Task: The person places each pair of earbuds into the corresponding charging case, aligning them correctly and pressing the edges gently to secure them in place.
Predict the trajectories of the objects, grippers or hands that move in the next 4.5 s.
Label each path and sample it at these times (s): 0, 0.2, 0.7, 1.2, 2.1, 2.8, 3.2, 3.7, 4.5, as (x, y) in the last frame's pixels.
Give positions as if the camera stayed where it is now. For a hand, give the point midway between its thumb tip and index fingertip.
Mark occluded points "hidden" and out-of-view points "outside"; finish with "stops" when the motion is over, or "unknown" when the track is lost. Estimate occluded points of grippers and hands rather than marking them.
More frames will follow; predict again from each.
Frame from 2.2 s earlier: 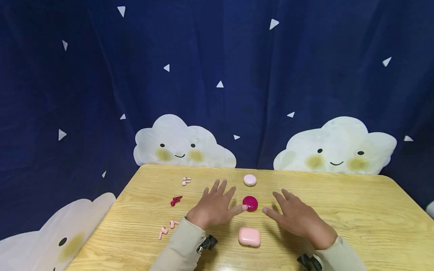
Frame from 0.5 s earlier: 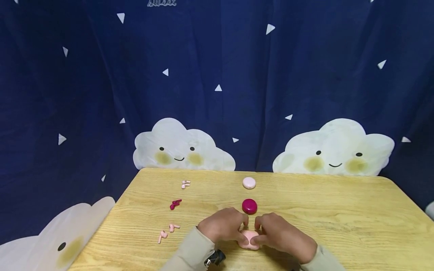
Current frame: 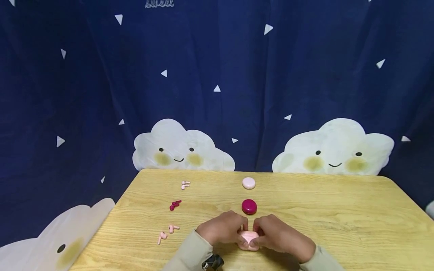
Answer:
pink rectangular charging case: (249, 241) (248, 241) (248, 241) (250, 238) (246, 227) (247, 223) stops
left hand: (247, 241) (247, 240) (248, 240) (250, 236) (245, 221) (240, 217) (240, 216) (241, 219) (243, 222)
right hand: (255, 241) (255, 240) (255, 241) (259, 239) (254, 224) (256, 221) (257, 219) (256, 220) (255, 223)

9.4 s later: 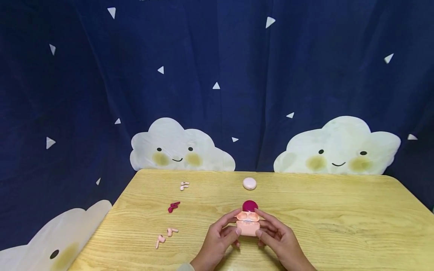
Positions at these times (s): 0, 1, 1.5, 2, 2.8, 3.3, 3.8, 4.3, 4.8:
left hand: (243, 220) (242, 220) (243, 221) (230, 214) (175, 220) (162, 232) (163, 238) stops
right hand: (259, 221) (256, 229) stops

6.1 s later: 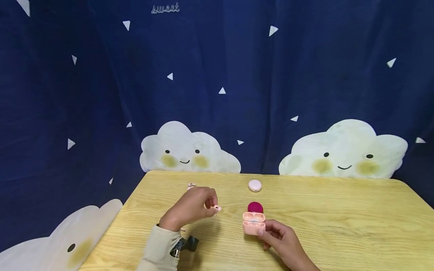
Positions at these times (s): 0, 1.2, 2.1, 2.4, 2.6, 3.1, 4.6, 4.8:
pink earbud: (217, 208) (240, 213) (244, 219) (246, 223) stops
left hand: (218, 209) (241, 214) (247, 222) (246, 223) stops

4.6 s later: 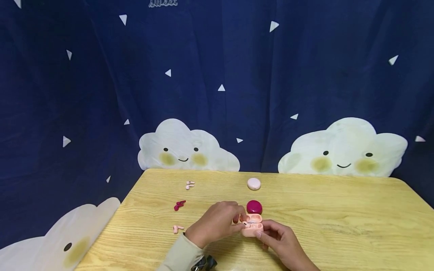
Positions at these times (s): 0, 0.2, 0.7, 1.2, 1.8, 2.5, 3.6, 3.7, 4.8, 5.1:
pink earbud: (177, 228) (177, 228) (177, 228) (177, 228) (177, 228) (177, 228) (177, 228) (181, 228) (187, 226) (194, 220)
left hand: (246, 224) (246, 224) (245, 223) (232, 215) (202, 205) (182, 216) (176, 229) (176, 229) (184, 225) (194, 219)

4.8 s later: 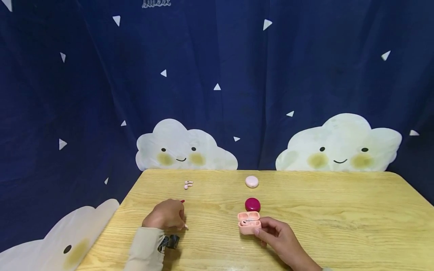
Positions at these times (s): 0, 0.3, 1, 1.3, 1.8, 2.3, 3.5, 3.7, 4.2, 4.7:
pink earbud: (185, 226) (192, 220) (204, 210) (207, 208) (215, 207) (219, 208) (245, 207) (244, 207) (247, 208) (254, 217)
left hand: (183, 225) (192, 218) (206, 210) (210, 207) (219, 208) (224, 209) (248, 208) (247, 207) (250, 209) (256, 217)

